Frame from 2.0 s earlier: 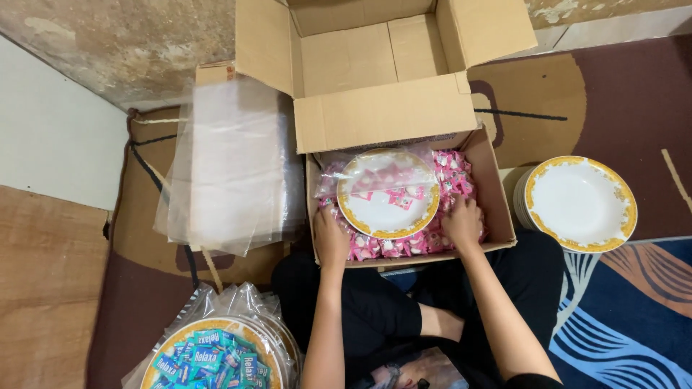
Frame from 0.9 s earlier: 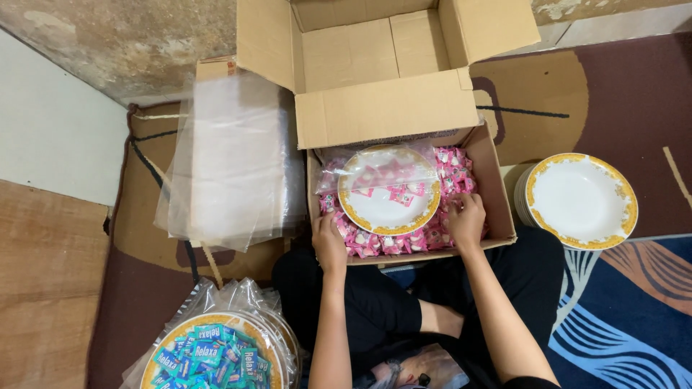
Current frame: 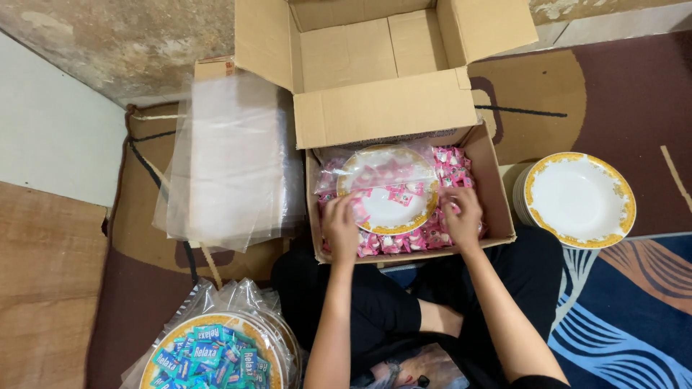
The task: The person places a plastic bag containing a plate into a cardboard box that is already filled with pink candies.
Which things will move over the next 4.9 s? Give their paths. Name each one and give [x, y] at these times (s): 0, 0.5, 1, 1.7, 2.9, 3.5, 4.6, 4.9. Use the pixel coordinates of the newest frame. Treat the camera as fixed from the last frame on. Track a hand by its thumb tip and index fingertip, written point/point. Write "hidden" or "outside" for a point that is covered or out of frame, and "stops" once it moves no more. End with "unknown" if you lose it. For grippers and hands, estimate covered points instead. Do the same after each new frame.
pink wrapped candy: [358, 201] [380, 206] hidden hidden hidden hidden hidden hidden
pink wrapped candy: [442, 198] [401, 205] hidden hidden hidden hidden hidden hidden
pink wrapped candy: hidden hidden hidden hidden [330, 219] [342, 209] hidden hidden
left hand: [355, 203]/[358, 194] [392, 224]/[396, 209] [372, 207]/[373, 200] [348, 232]/[345, 222] [346, 234]/[336, 222] [349, 215]/[342, 203] [344, 220]/[341, 203] [364, 234]/[348, 222]
right hand: [444, 203]/[441, 191] [400, 223]/[401, 212] [426, 207]/[419, 197] [439, 217]/[439, 208] [448, 208]/[446, 195] [446, 198]/[449, 187] [442, 209]/[448, 193] [432, 223]/[440, 203]

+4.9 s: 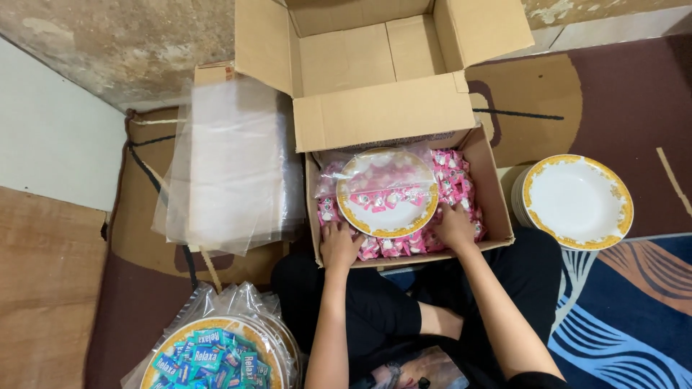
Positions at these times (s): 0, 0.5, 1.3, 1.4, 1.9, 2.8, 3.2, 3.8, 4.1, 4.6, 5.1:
pink wrapped candy: hidden [339, 226] [340, 226] [340, 225] [339, 220] [367, 211] stops
pink wrapped candy: hidden [447, 209] [463, 202] [464, 203] [461, 201] [404, 213] stops
pink wrapped candy: hidden hidden hidden hidden hidden hidden hidden hidden [444, 212] [446, 212] [461, 207]
left hand: [364, 238]/[348, 226] [349, 238]/[345, 228] [348, 233]/[341, 222] [350, 232]/[341, 220] [347, 225]/[341, 213] [383, 229]/[379, 217] [351, 224]/[350, 208] [361, 242]/[350, 228] [350, 233]/[345, 223] [344, 231]/[337, 217] [341, 226]/[335, 212]
right hand: [431, 226]/[439, 207] [440, 217]/[441, 211] [451, 205]/[467, 184] [451, 206]/[464, 189] [452, 205]/[457, 190] [406, 229]/[403, 220] [432, 210]/[431, 203] [436, 231]/[440, 212] [437, 220]/[440, 214] [443, 219]/[442, 210] [455, 208]/[454, 197]

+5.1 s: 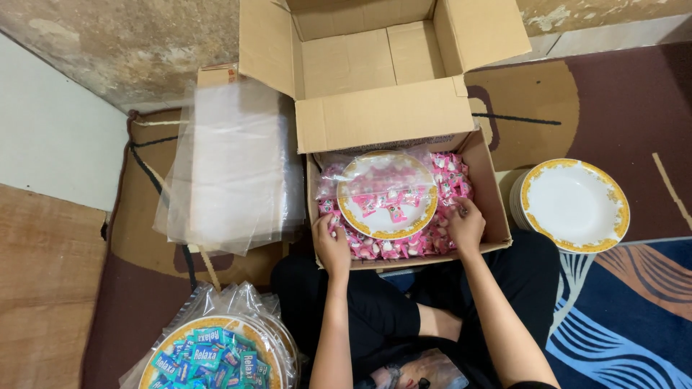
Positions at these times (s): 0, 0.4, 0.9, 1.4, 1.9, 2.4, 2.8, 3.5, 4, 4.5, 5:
pink wrapped candy: [334, 224] [334, 223] [370, 218] [373, 217] hidden hidden hidden hidden hidden hidden hidden
pink wrapped candy: [458, 209] [460, 201] [406, 210] [404, 215] hidden hidden hidden hidden hidden hidden hidden
pink wrapped candy: hidden hidden hidden hidden hidden hidden hidden [336, 227] [341, 219] [384, 214] hidden
pink wrapped candy: hidden hidden hidden hidden hidden hidden hidden [449, 209] [438, 202] [407, 212] hidden
left hand: [339, 228]/[334, 214] [340, 227]/[335, 213] [368, 230]/[376, 221] [376, 234]/[380, 220] [390, 236]/[378, 217] [348, 234]/[339, 216] [355, 242]/[346, 227] [341, 225]/[338, 220] [337, 217]/[334, 212] [392, 230]/[399, 219] [387, 225]/[382, 215]
right hand: [453, 210]/[452, 199] [455, 203]/[464, 190] [410, 220]/[406, 211] [409, 223]/[406, 214] [402, 225]/[399, 215] [434, 218]/[443, 201] [434, 233]/[435, 221] [442, 216]/[446, 209] [441, 209]/[440, 199] [412, 228]/[407, 218] [405, 221]/[402, 211]

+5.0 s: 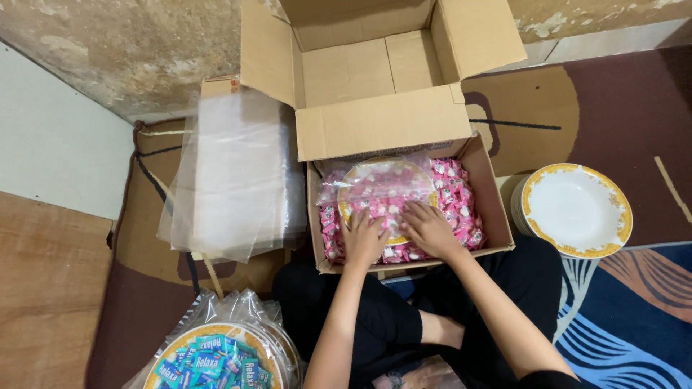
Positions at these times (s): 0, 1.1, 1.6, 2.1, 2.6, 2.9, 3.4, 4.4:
pink wrapped candy: hidden [333, 233] [340, 232] [367, 220] hidden hidden hidden hidden
pink wrapped candy: hidden [442, 219] [447, 214] [407, 212] hidden hidden hidden hidden
left hand: [388, 230]/[383, 219] [345, 244]/[345, 236] [339, 235]/[341, 228] [371, 229]/[376, 220] [369, 231]/[370, 215] [364, 244]/[347, 228] [360, 248]/[356, 242] [386, 228]/[388, 217]
right hand: [406, 225]/[403, 215] [438, 226]/[437, 219] [445, 214]/[442, 208] [405, 222]/[399, 215] [409, 225]/[399, 216] [432, 221]/[446, 208] [435, 241]/[434, 226] [403, 232]/[401, 225]

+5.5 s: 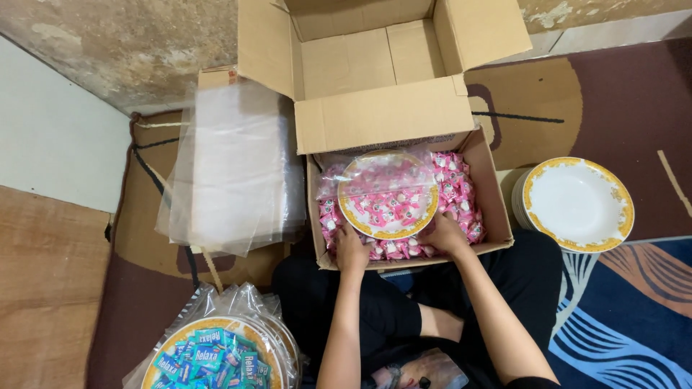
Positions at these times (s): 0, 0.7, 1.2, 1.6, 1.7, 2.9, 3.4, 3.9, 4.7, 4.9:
pink wrapped candy: hidden hidden hidden hidden hidden hidden hidden hidden [338, 222] [364, 214]
pink wrapped candy: hidden hidden hidden hidden hidden hidden hidden [445, 215] [455, 203] [427, 207]
left hand: [374, 244]/[350, 225] [352, 233]/[340, 219] [349, 232]/[339, 215] [345, 229]/[340, 216] [348, 224]/[343, 215] [356, 229]/[352, 217] [363, 244]/[355, 229] [368, 243]/[351, 227] [345, 228]/[342, 214] [368, 219]/[373, 205]
right hand: [418, 243]/[429, 217] [431, 232]/[429, 225] [423, 234]/[426, 226] [440, 221]/[438, 218] [451, 212]/[449, 209] [438, 220]/[439, 214] [418, 238]/[430, 219] [443, 220]/[438, 214] [449, 211]/[460, 197] [423, 216]/[424, 196]

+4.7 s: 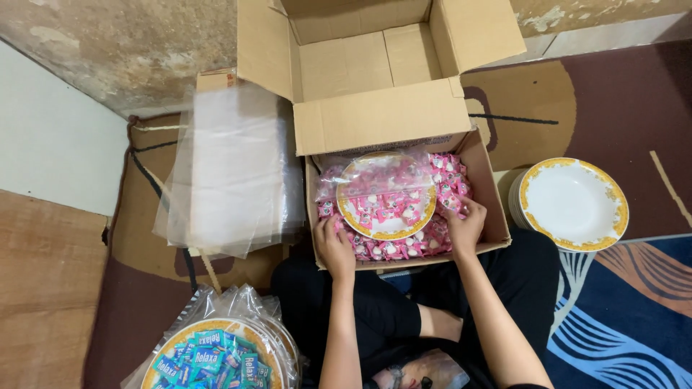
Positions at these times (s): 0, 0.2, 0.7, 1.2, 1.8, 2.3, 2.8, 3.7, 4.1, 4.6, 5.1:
pink wrapped candy: [336, 224] [362, 216] hidden hidden hidden hidden hidden hidden hidden hidden hidden
pink wrapped candy: [452, 204] [424, 208] hidden hidden hidden hidden hidden hidden hidden hidden hidden
pink wrapped candy: hidden hidden hidden hidden hidden [337, 230] [338, 227] [374, 214] hidden hidden hidden
pink wrapped candy: hidden hidden hidden hidden hidden [444, 212] [456, 208] [403, 210] hidden hidden hidden
left hand: [342, 230]/[340, 216] [366, 221]/[370, 206] [391, 234]/[389, 217] [352, 233]/[344, 217] [359, 252]/[361, 243] [350, 239]/[353, 237] [346, 229]/[337, 220] [391, 230]/[383, 219] [348, 231]/[333, 212] [357, 243]/[350, 233] [346, 233]/[341, 223]
right hand: [446, 213]/[457, 199] [420, 218]/[421, 198] [398, 229]/[395, 215] [434, 216]/[442, 207] [424, 238]/[432, 220] [434, 216]/[440, 210] [448, 208]/[456, 202] [399, 226]/[397, 216] [435, 221]/[443, 207] [420, 238]/[429, 221] [431, 223]/[436, 219]

